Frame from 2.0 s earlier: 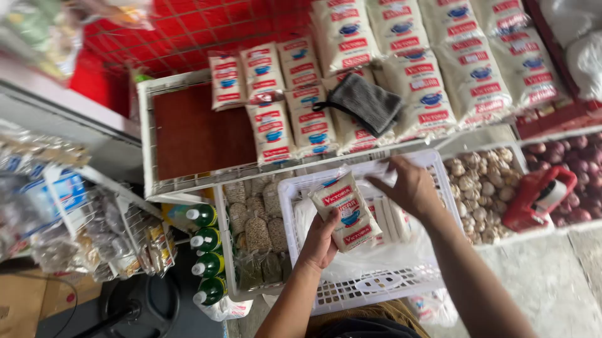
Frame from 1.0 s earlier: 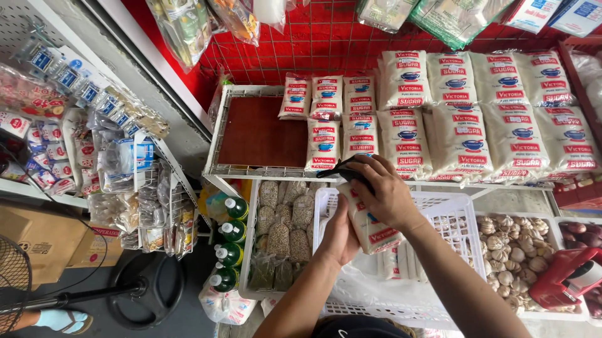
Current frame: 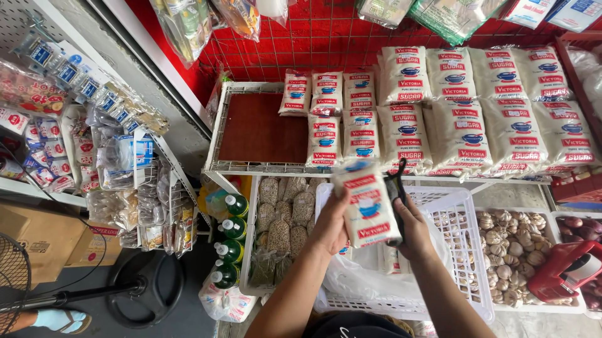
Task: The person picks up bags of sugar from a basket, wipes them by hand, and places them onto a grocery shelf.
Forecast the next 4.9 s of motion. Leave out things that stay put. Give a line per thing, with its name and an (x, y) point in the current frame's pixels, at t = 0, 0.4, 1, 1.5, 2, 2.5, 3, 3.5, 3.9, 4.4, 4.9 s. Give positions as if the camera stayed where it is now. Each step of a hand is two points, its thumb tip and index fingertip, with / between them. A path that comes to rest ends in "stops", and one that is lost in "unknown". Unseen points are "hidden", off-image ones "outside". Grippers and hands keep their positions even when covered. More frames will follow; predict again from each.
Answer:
small Victoria sugar bag: (367, 205) (395, 223) (407, 217) (396, 221) (370, 194) (349, 195) (343, 197) (344, 188) (359, 192) (359, 186) (346, 172)
dark gray cloth: (395, 202) (370, 182) (375, 187) (402, 172) (338, 201) (369, 218) (393, 131) (410, 134) stops
left hand: (342, 188)/(351, 175) (401, 202)/(385, 177) (433, 244)/(423, 193) (400, 217)/(390, 178) (329, 185)/(370, 187) (316, 179)/(356, 168) (322, 182)/(343, 170) (325, 176)/(315, 162) (334, 176)/(332, 162) (353, 184)/(352, 172) (344, 194)/(341, 187)
right hand: (400, 204)/(392, 195) (402, 205)/(386, 191) (430, 213)/(409, 175) (414, 184)/(411, 167) (348, 227)/(342, 205) (380, 234)/(374, 225) (399, 143)/(395, 126) (363, 175)/(348, 166) (367, 191)/(365, 164) (383, 174)/(379, 166) (372, 138)/(362, 142)

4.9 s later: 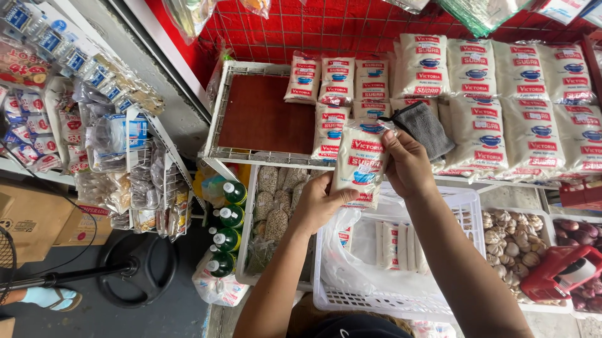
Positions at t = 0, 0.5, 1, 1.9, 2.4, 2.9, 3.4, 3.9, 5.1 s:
small Victoria sugar bag: (361, 167) (357, 154) (344, 157) (300, 113) (301, 69) (305, 70) (306, 72) (306, 76) (311, 78)
left hand: (358, 192)/(353, 183) (316, 180)/(315, 173) (328, 188)/(316, 165) (285, 125)/(279, 112) (289, 74)/(281, 65) (296, 70)/(289, 63) (298, 77)/(281, 60) (288, 62)/(287, 58) (297, 73)/(300, 69)
right hand: (392, 132)/(380, 136) (397, 135)/(379, 127) (375, 137)/(368, 134) (340, 88)/(337, 80) (316, 110)/(327, 86) stops

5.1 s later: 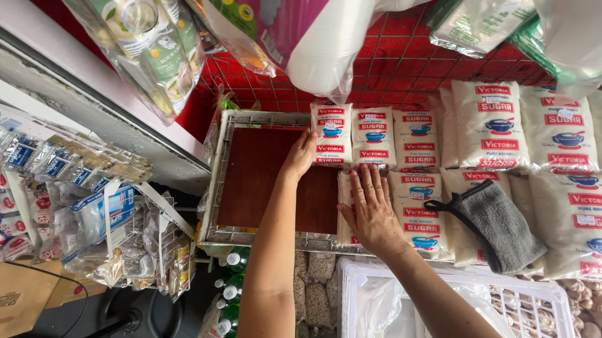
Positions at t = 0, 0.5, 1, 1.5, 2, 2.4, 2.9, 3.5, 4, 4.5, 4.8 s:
small Victoria sugar bag: (331, 133) (336, 139) (332, 142) (335, 142) (326, 146) stops
small Victoria sugar bag: hidden hidden hidden hidden hidden (385, 328) (385, 328) (385, 328) (370, 336) (372, 332) outside
left hand: (314, 132)/(317, 122) (346, 101)/(339, 95) (344, 113)/(342, 107) (347, 106)/(339, 118) (356, 113)/(356, 95) (360, 267)/(361, 253) (434, 334)/(435, 316) outside/(390, 328) outside outside outside/(394, 332)
right hand: (339, 206)/(356, 169) (342, 206)/(359, 169) (343, 204)/(361, 168) (342, 206)/(362, 171) (342, 205)/(362, 169) (378, 221)/(383, 186) (501, 333)/(490, 323) (400, 331)/(396, 321) (370, 318)/(372, 317) (364, 316)/(375, 314) (422, 337)/(431, 329)

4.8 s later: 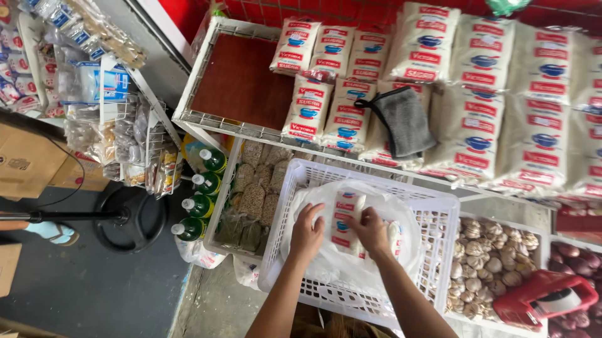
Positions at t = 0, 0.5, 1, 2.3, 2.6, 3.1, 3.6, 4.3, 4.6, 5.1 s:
dark gray cloth: (404, 122) (404, 122) (386, 123) (394, 194) (417, 232) (416, 263) (417, 275) (364, 297) (326, 289) (357, 214)
small Victoria sugar bag: (346, 221) (359, 235) (315, 245) (395, 256) (389, 250) (407, 258) (411, 272) (392, 248) (383, 216) (355, 256)
left hand: (322, 219)/(322, 205) (337, 225)/(349, 197) (310, 246)/(299, 209) (383, 245)/(375, 199) (371, 242)/(367, 200) (397, 259)/(393, 210) (404, 274)/(390, 223) (358, 245)/(379, 193) (333, 214)/(358, 209) (334, 229)/(356, 204)
right hand: (347, 220)/(358, 218) (393, 215)/(380, 215) (377, 155)/(390, 112) (398, 213)/(404, 182) (426, 201)/(407, 197) (430, 239)/(400, 215) (436, 245)/(406, 219) (374, 335)/(389, 295) (335, 329)/(319, 297) (353, 221)/(344, 191)

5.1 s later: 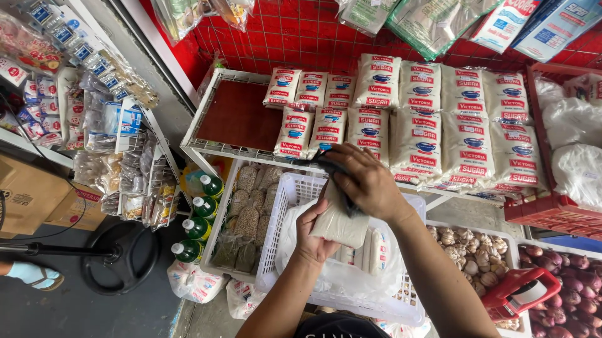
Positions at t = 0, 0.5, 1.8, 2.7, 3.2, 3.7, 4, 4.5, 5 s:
dark gray cloth: (339, 176) (353, 161) (367, 128) stops
small Victoria sugar bag: (340, 214) (307, 167) (347, 177) (359, 185) (364, 178) (359, 170) (344, 169) (312, 165) (269, 146)
left hand: (322, 200)/(338, 181) (277, 168)/(305, 153) (335, 188)/(322, 153) (321, 196)/(321, 188) (319, 195)/(319, 191) (299, 183)/(303, 184) (304, 191)/(304, 184) (309, 186)/(311, 164) (262, 162)/(266, 147)
right hand: (336, 181)/(328, 158) (352, 157)/(358, 134) (363, 190)/(349, 169) (385, 174)/(378, 165) (385, 175)/(391, 160) (376, 161)/(387, 145) (344, 161)/(356, 143) (311, 157)/(318, 142) (282, 126)/(285, 115)

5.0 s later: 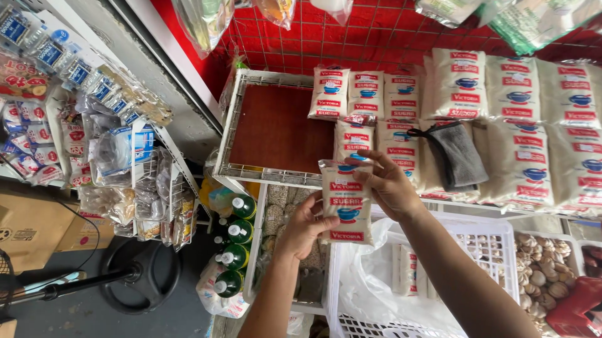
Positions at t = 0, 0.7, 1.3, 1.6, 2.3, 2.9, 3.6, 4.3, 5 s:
small Victoria sugar bag: (346, 201) (315, 156) (320, 153) (319, 154) (317, 153) (318, 150) stops
small Victoria sugar bag: (445, 286) (445, 286) (445, 286) (445, 286) (445, 286) (445, 286) (445, 286) (451, 283) (447, 271)
left hand: (336, 219)/(334, 193) (310, 164)/(305, 148) (316, 160)/(311, 145) (315, 161)/(304, 144) (311, 162)/(291, 136) (312, 160)/(289, 135) (415, 213)/(419, 199) (430, 281)/(434, 271) (451, 266)/(441, 243)
right hand: (361, 174)/(358, 154) (378, 180)/(379, 162) (386, 193)/(386, 174) (387, 197)/(387, 179) (398, 215)/(398, 194) (402, 222)/(401, 202) (443, 236)/(439, 232) (441, 282)/(459, 280) (448, 273)/(450, 275)

